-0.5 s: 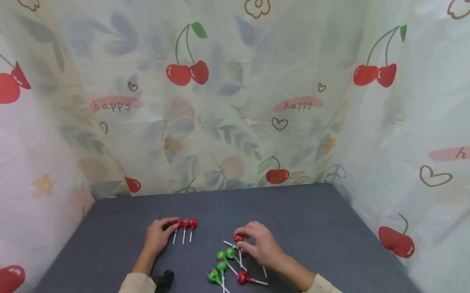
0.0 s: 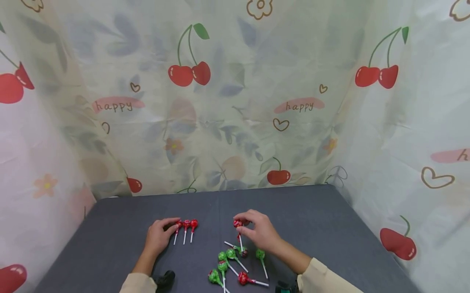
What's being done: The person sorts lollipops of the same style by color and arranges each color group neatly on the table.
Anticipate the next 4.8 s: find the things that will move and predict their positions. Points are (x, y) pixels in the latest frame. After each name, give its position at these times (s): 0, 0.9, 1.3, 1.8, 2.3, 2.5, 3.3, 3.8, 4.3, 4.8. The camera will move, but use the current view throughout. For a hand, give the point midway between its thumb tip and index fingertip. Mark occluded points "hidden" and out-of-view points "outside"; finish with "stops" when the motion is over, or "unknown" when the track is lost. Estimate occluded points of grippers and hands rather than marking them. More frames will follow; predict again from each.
red lollipop: (239, 229) (232, 216) (223, 220) (215, 223) (204, 228) stops
right hand: (235, 221) (231, 209) (223, 214) (216, 216) (205, 219) stops

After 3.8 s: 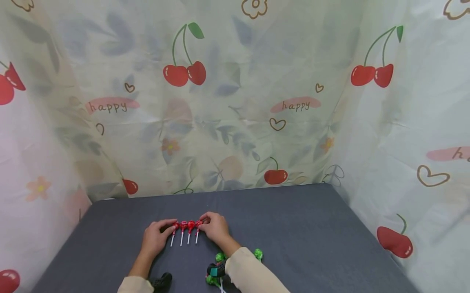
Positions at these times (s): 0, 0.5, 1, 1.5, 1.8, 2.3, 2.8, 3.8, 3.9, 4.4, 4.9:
right hand: (201, 220) (201, 220) (204, 219) (207, 213) (208, 213) (220, 224) (229, 248) (238, 277) stops

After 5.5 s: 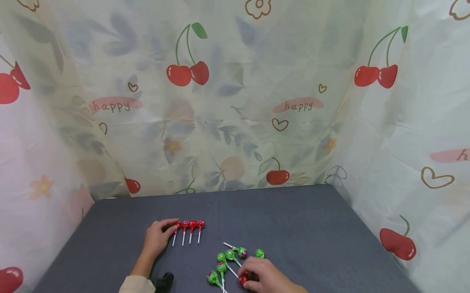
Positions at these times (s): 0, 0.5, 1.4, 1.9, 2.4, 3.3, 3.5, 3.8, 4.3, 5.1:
red lollipop: (245, 281) (244, 276) (242, 266) (239, 252) (235, 234) (227, 218) (225, 218) (220, 219) (214, 225) (209, 229)
right hand: (240, 277) (238, 273) (237, 257) (235, 243) (233, 225) (226, 210) (225, 210) (221, 211) (215, 218) (210, 220)

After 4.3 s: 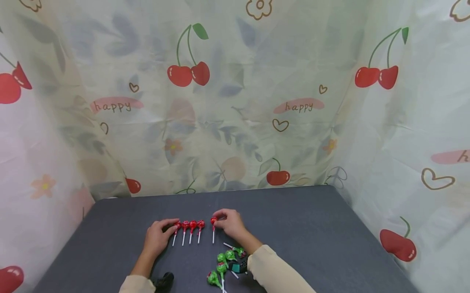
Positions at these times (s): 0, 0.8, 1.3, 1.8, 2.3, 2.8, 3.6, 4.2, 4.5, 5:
right hand: (215, 218) (210, 221) (210, 220) (210, 219) (210, 220) (210, 220) (210, 218) (212, 218) (216, 218) (222, 224)

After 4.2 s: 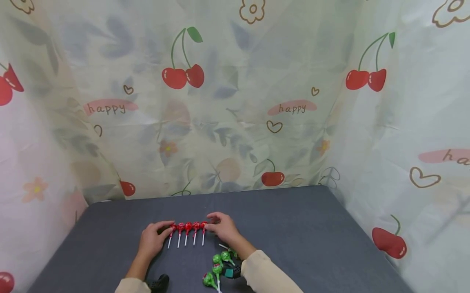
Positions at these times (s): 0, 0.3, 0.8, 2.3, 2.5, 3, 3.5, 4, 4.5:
green lollipop: (232, 251) (232, 251) (232, 251) (234, 251) (234, 251) (235, 250) (236, 242) (238, 235) (237, 229)
right hand: (208, 219) (211, 220) (217, 226) (234, 248) (235, 249) (235, 249) (237, 242) (239, 234) (237, 224)

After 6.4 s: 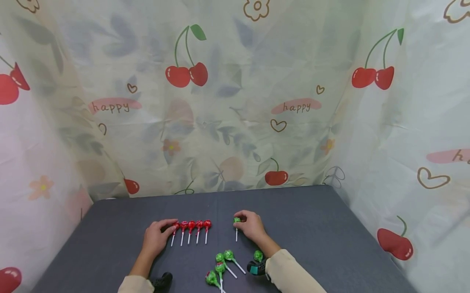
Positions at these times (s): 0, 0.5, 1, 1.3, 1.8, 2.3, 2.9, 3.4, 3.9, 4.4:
right hand: (234, 218) (234, 217) (235, 218) (235, 219) (235, 219) (235, 220) (236, 219) (240, 223) (244, 233) (254, 247)

